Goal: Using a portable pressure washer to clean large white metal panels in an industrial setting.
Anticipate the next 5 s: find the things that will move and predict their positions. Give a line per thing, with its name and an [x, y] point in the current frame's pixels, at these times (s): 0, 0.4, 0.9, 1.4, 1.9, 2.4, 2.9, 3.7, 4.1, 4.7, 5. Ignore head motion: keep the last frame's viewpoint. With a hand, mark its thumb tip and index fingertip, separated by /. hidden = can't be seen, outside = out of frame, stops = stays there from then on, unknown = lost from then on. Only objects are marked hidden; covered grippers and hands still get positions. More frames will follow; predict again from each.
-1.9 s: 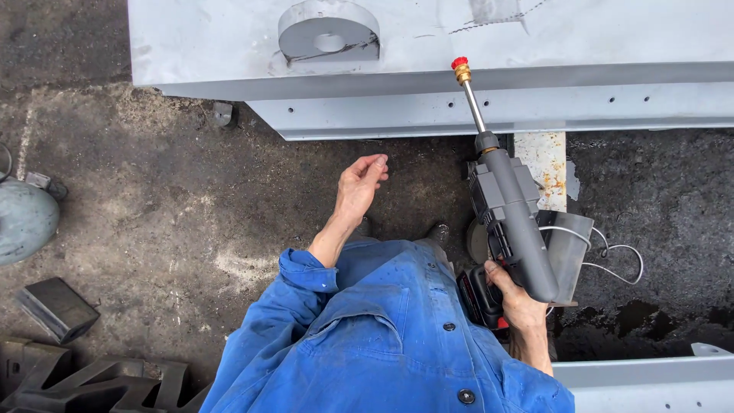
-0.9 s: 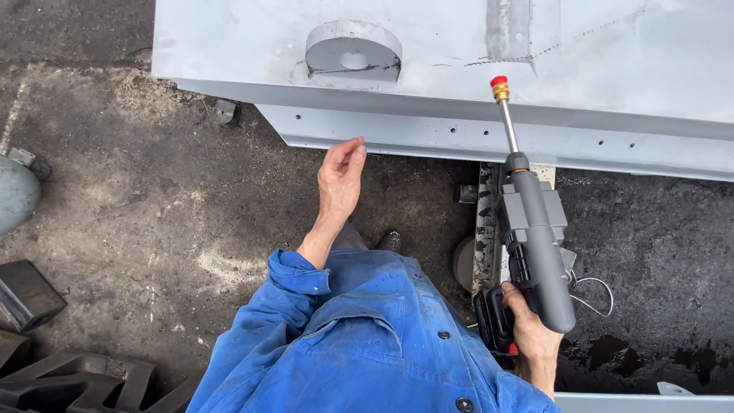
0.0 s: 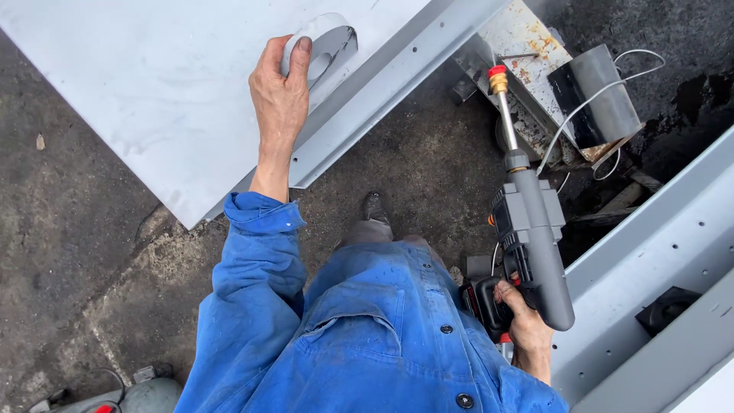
gray cordless pressure washer gun: [529, 232] [458, 281] [516, 269] [526, 250] [516, 228] [489, 216] [437, 241] [465, 278] [475, 288] [411, 256] [396, 240]
left hand: [307, 46]/[304, 40] [329, 15]/[329, 10] [290, 117]/[276, 83] [277, 178]/[255, 154] [295, 273]/[287, 273] [303, 265]/[297, 262] [306, 269]/[300, 266] [287, 183]/[281, 179] [323, 172]/[320, 169] [282, 262]/[277, 261] [280, 264]/[275, 262]
right hand: [503, 287]/[512, 277] [467, 348]/[470, 325] [491, 326]/[508, 313] [500, 313]/[512, 300] [482, 287]/[495, 275] [469, 280]/[476, 273] [439, 309]/[450, 303] [445, 343]/[462, 335] [455, 350]/[472, 341] [409, 319]/[415, 306] [392, 303]/[403, 290]

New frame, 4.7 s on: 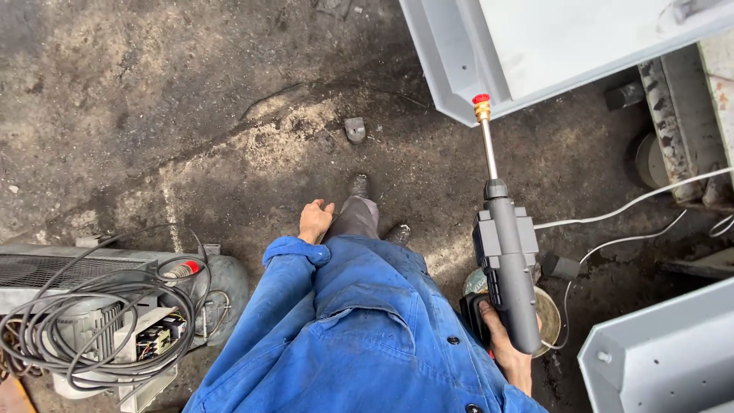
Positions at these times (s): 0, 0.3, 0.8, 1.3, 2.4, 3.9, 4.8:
gray cordless pressure washer gun: [506, 252] [499, 232] [500, 209] [485, 195] [490, 225] [518, 289] [466, 240]
left hand: [331, 206]/[321, 203] [330, 207]/[321, 203] [319, 188]/[312, 184] [326, 219]/[319, 217] [328, 220]/[321, 217] [331, 216]/[326, 208] [324, 207]/[318, 201]
right hand: [486, 308]/[493, 298] [474, 288]/[485, 280] [477, 265]/[483, 260] [470, 254]/[477, 251] [470, 281]/[477, 278] [462, 316]/[472, 315] [438, 293]/[448, 289]

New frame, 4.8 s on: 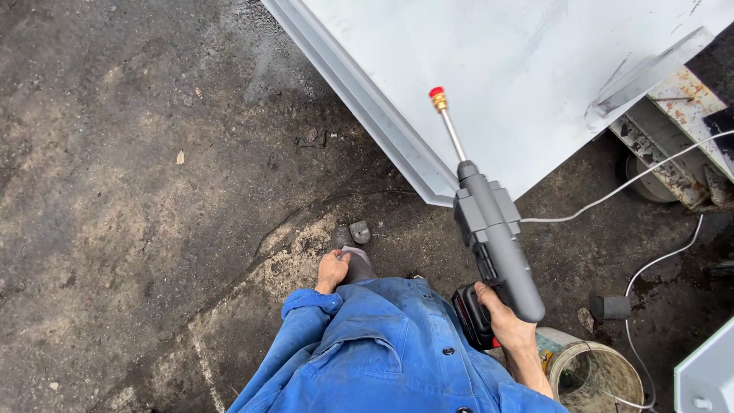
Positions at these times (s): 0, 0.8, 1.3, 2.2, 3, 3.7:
gray cordless pressure washer gun: [490, 227] [545, 210] [541, 229] [566, 235] [527, 217] [466, 207]
left hand: [347, 255]/[341, 253] [301, 216]/[295, 215] [308, 226]/[302, 226] [307, 219]/[302, 219] [311, 216]/[306, 215] [334, 186]/[336, 185]
right hand: [481, 290]/[490, 283] [493, 249]/[511, 246] [489, 255]/[504, 258] [508, 264]/[525, 265] [480, 265]/[493, 262] [443, 271]/[450, 264]

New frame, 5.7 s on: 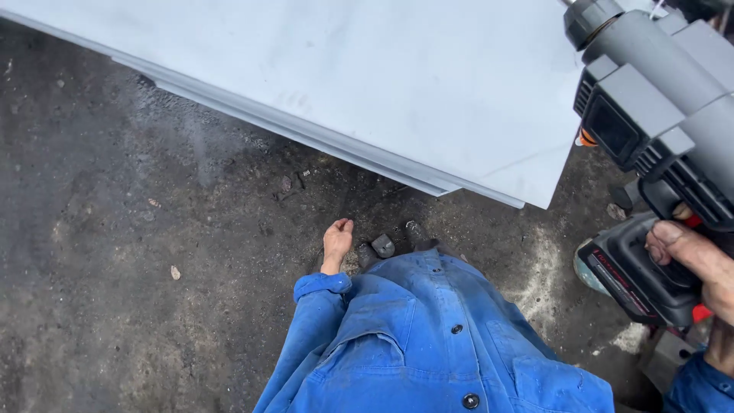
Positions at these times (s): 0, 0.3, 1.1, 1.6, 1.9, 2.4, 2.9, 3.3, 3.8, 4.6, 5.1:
gray cordless pressure washer gun: hidden [473, 97] [410, 62] [409, 55] [398, 82] [427, 47] [444, 46] [450, 62] [439, 83] [446, 62] [445, 97]
left hand: [349, 223]/[346, 222] [341, 258]/[340, 257] [355, 258]/[353, 258] [358, 277]/[359, 278] [357, 268]/[357, 269] [354, 267]/[353, 269] [350, 268]/[350, 268] stops

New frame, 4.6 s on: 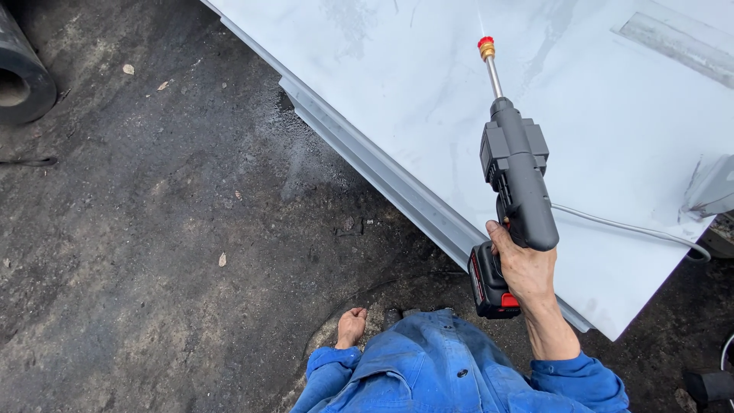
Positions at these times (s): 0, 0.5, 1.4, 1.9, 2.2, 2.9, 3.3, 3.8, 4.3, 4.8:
gray cordless pressure washer gun: [515, 164] [506, 190] [568, 234] [568, 228] [548, 209] [542, 166] [515, 145] [509, 147] [570, 185] [600, 248]
left hand: [365, 311]/[363, 311] [365, 310]/[364, 310] [366, 306]/[365, 306] [368, 304]/[368, 303] [363, 309]/[363, 311] [357, 315]/[358, 316] [355, 316]/[356, 317] [353, 314]/[355, 316] [357, 315]/[358, 317] [386, 261]/[380, 251]
right hand: [491, 225]/[502, 220] [489, 251]/[499, 244] [530, 284]/[539, 288] [526, 274]/[531, 275] [511, 265]/[525, 257] [503, 223]/[517, 218] [481, 205]/[494, 198] [477, 209]/[489, 200] [522, 236]/[538, 232] [551, 287]/[559, 287]

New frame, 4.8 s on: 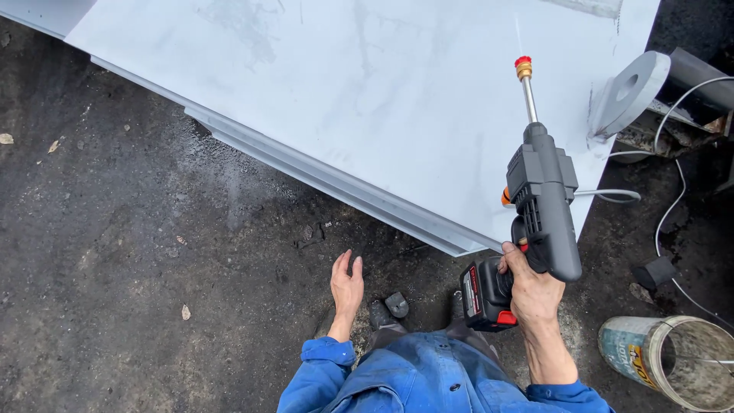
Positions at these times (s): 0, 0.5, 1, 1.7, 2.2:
gray cordless pressure washer gun: [541, 190] [643, 171] outside outside outside
left hand: [359, 262]/[351, 253] [448, 142]/[429, 124] [484, 119]/[453, 105] [537, 102]/[507, 98] [558, 32]/[516, 40]
right hand: [510, 241]/[518, 238] [613, 232]/[619, 230] outside outside outside

